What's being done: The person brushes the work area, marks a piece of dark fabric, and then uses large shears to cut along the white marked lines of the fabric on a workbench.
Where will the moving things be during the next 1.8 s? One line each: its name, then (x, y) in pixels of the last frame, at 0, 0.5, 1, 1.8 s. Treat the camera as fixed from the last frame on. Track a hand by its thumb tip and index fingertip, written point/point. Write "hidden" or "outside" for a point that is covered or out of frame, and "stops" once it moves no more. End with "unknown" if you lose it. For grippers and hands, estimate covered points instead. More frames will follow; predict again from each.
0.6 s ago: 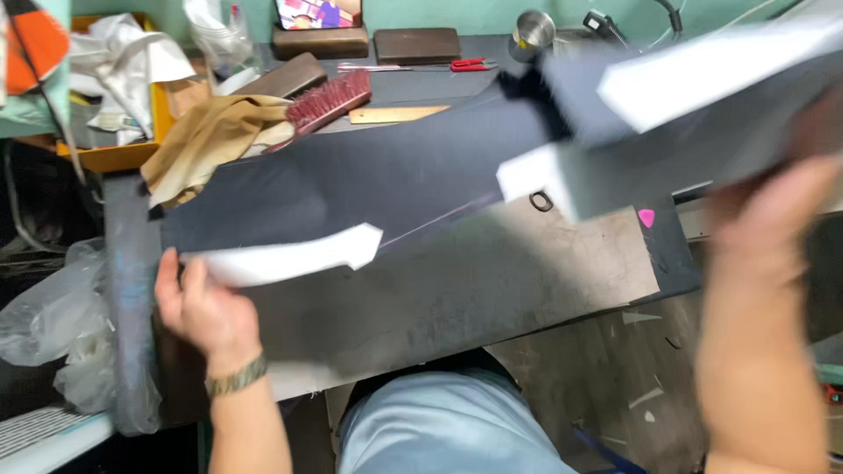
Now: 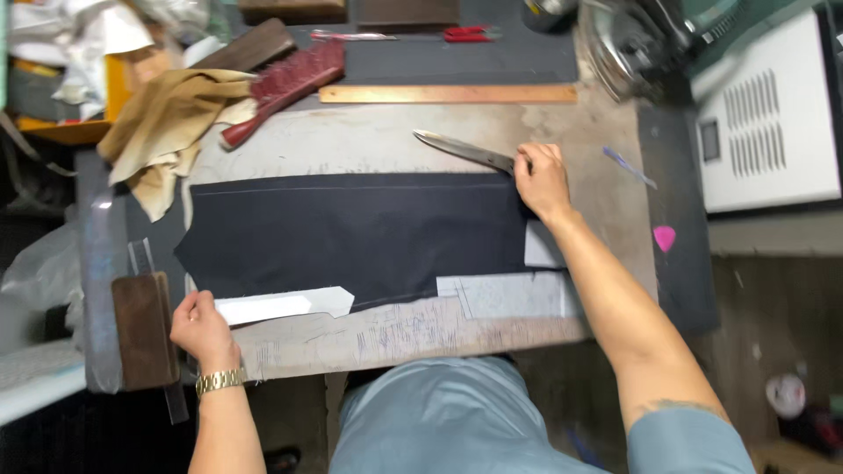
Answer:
large metal tailor's shears: (501, 161) (485, 101) (493, 94) (493, 94)
right hand: (517, 156)/(516, 150) (484, 114)/(475, 94) (609, 201)/(639, 173) (589, 239)/(598, 243)

